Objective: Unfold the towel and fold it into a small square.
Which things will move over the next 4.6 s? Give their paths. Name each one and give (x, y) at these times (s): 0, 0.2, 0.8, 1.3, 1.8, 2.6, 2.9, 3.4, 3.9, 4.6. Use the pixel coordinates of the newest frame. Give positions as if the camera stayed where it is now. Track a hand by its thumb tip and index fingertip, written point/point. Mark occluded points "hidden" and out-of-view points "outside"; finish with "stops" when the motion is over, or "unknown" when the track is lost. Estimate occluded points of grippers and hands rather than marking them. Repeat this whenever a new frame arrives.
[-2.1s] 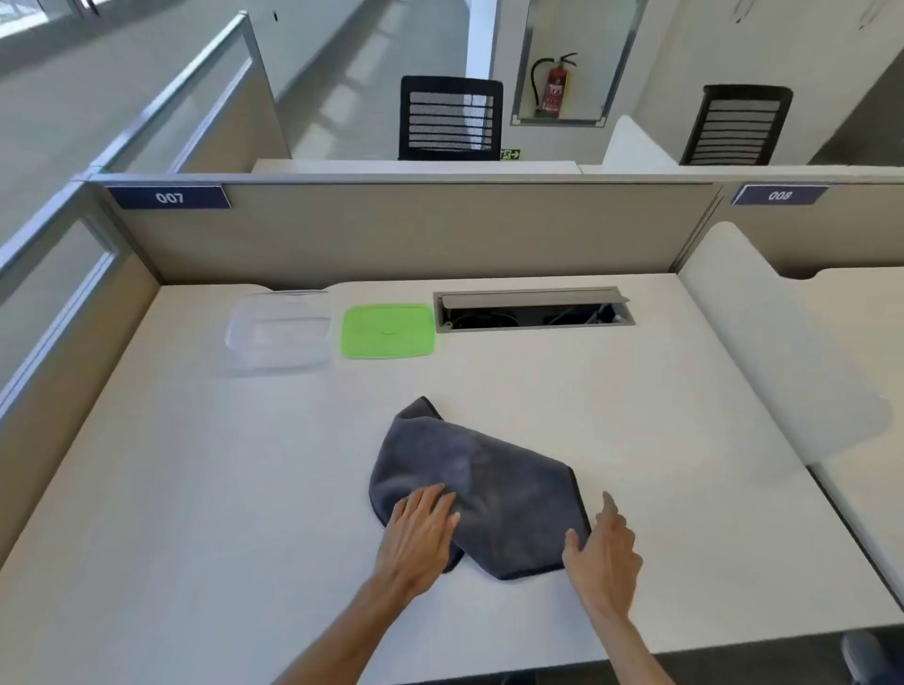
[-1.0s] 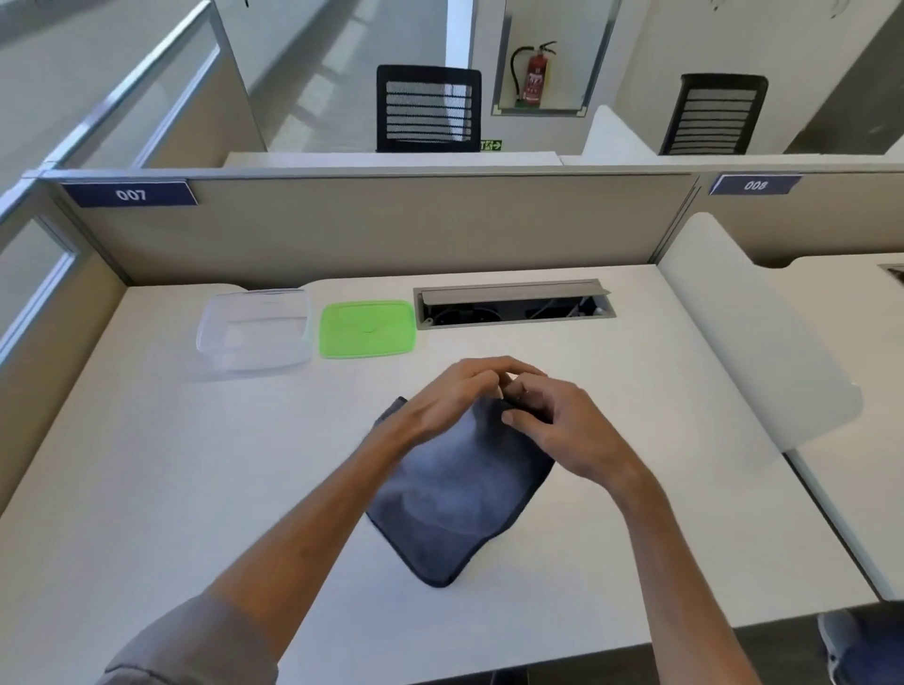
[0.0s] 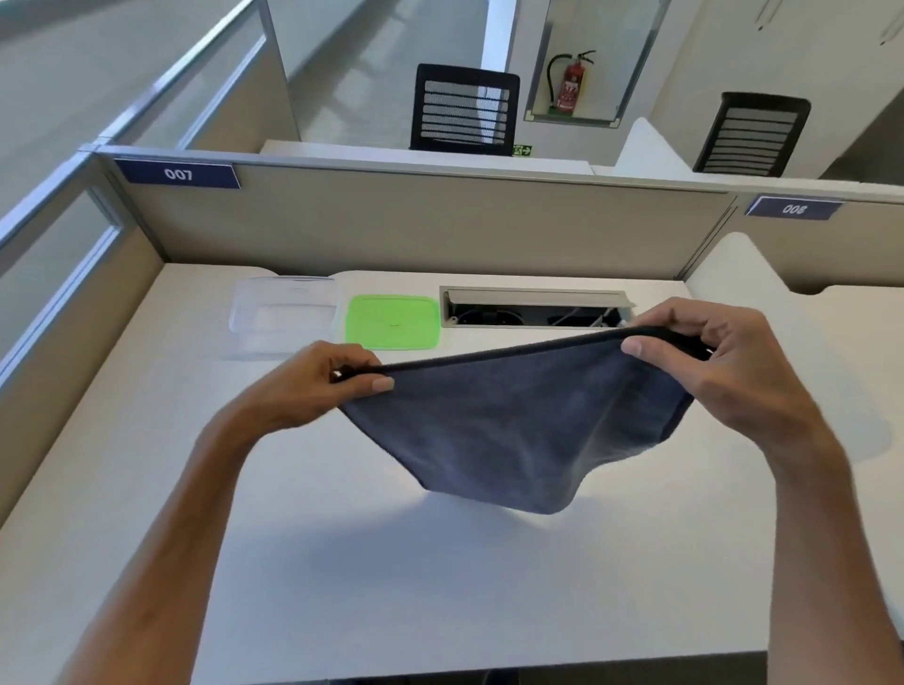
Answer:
gray and green towel: (516, 419) (507, 417) (515, 314) (472, 441) (471, 479) (475, 463) (473, 445) (471, 430) stops
left hand: (395, 380)/(382, 392) (376, 336)/(363, 345) (397, 240)/(392, 244) (383, 513)/(386, 510) (372, 585)/(377, 579) (386, 475)/(384, 474) (387, 423)/(386, 422) (388, 383)/(387, 388) (393, 378)/(390, 384) (400, 442)/(390, 411)
right hand: (630, 346)/(629, 344) (632, 350)/(630, 345) (660, 271)/(650, 262) (571, 521)/(552, 512) (573, 578)/(555, 579) (577, 500)/(571, 496) (564, 441)/(556, 436) (545, 393)/(538, 392) (545, 397)/(540, 390) (548, 456)/(574, 434)

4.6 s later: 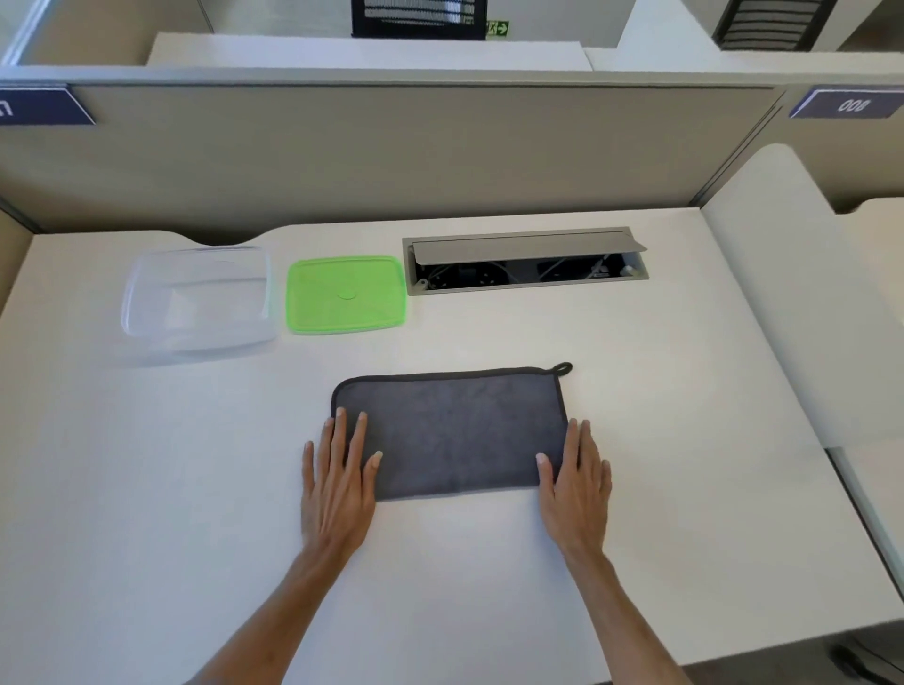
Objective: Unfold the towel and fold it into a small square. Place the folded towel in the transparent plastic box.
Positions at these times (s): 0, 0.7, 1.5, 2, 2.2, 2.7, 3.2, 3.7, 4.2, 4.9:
gray and green towel: (453, 432) (446, 433) (395, 430) (387, 435) (384, 436) (391, 444) (397, 453) (365, 458) (226, 379) (180, 273)
left hand: (370, 457)/(354, 418) (443, 455)/(453, 432) (357, 398)/(351, 393) (335, 406)/(309, 386) (370, 394)/(359, 355) (407, 398)/(405, 371) (383, 411)/(377, 387) (316, 437)/(322, 419) (170, 352)/(183, 337) (134, 262)/(140, 261)
right hand: (548, 457)/(578, 427) (534, 436)/(547, 438) (413, 494)/(396, 451) (394, 501)/(387, 457) (400, 494)/(407, 445) (434, 472)/(450, 486) (446, 453)/(448, 454) (425, 438)/(424, 428) (303, 373)/(297, 357) (248, 274)/(254, 274)

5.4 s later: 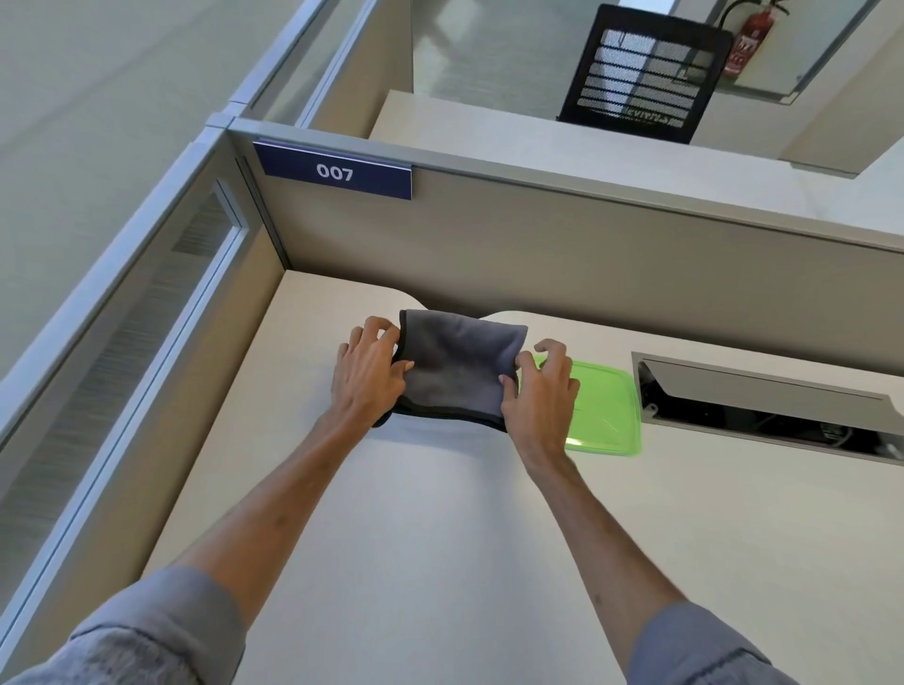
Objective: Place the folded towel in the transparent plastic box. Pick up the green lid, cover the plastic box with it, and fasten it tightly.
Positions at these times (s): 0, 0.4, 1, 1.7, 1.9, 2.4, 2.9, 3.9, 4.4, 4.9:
gray and green towel: (456, 367) (452, 366) (449, 380) (446, 382) (446, 385) (454, 401) (456, 410) stops
green plastic lid: (585, 407) (585, 407) (585, 407) (585, 407) (585, 407) (585, 407) (585, 407) (623, 507) (541, 423) (465, 383)
left hand: (404, 362)/(389, 344) (401, 364)/(382, 351) (402, 373)/(387, 350) (413, 359)/(418, 340) (408, 380)/(414, 358) (419, 382)/(424, 350) (431, 370)/(438, 340) (509, 460)/(510, 425) (473, 456)/(484, 444) (399, 380)/(399, 364)
right hand: (508, 383)/(519, 373) (501, 366)/(515, 358) (501, 391)/(509, 384) (488, 373)/(481, 353) (491, 372)/(476, 357) (493, 382)/(486, 371) (578, 427)/(560, 402) (639, 496)/(652, 493) (601, 459)/(597, 449) (554, 387)/(549, 386)

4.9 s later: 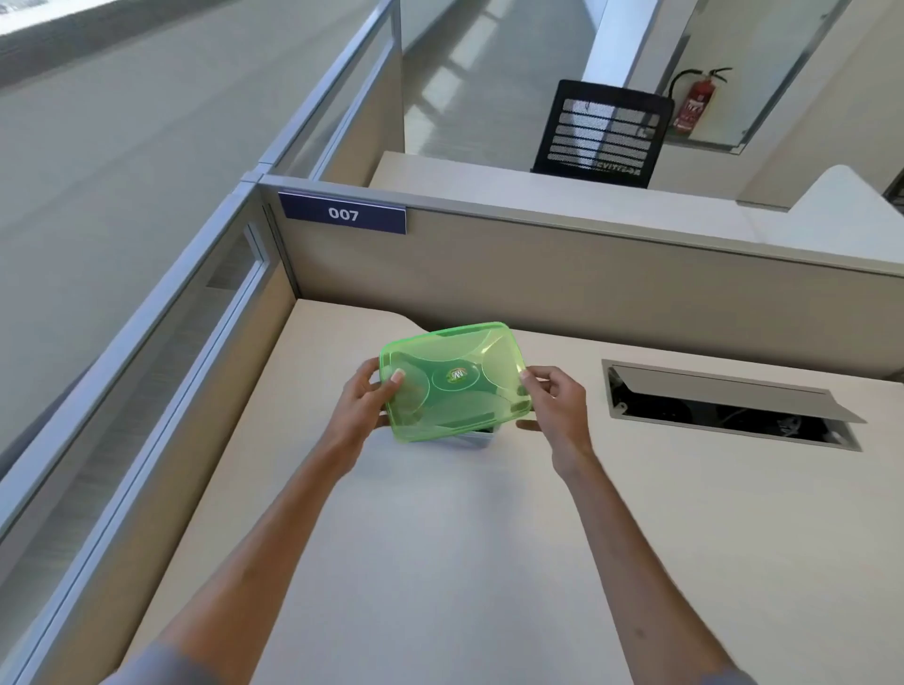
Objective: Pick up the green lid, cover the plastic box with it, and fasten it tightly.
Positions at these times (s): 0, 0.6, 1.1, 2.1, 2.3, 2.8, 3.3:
green plastic lid: (455, 380) (444, 388) (445, 386) (450, 394) (450, 396) stops
left hand: (399, 373)/(399, 363) (402, 360)/(388, 346) (400, 362)/(389, 351) (404, 345)/(397, 360) (405, 352)/(400, 365) (393, 383)/(386, 392) (400, 405)/(390, 407)
right hand: (527, 375)/(524, 376) (498, 407)/(501, 419) (503, 397)/(508, 402) (501, 366)/(505, 376) (498, 365)/(505, 376) (523, 412)/(522, 433) (509, 434)/(512, 445)

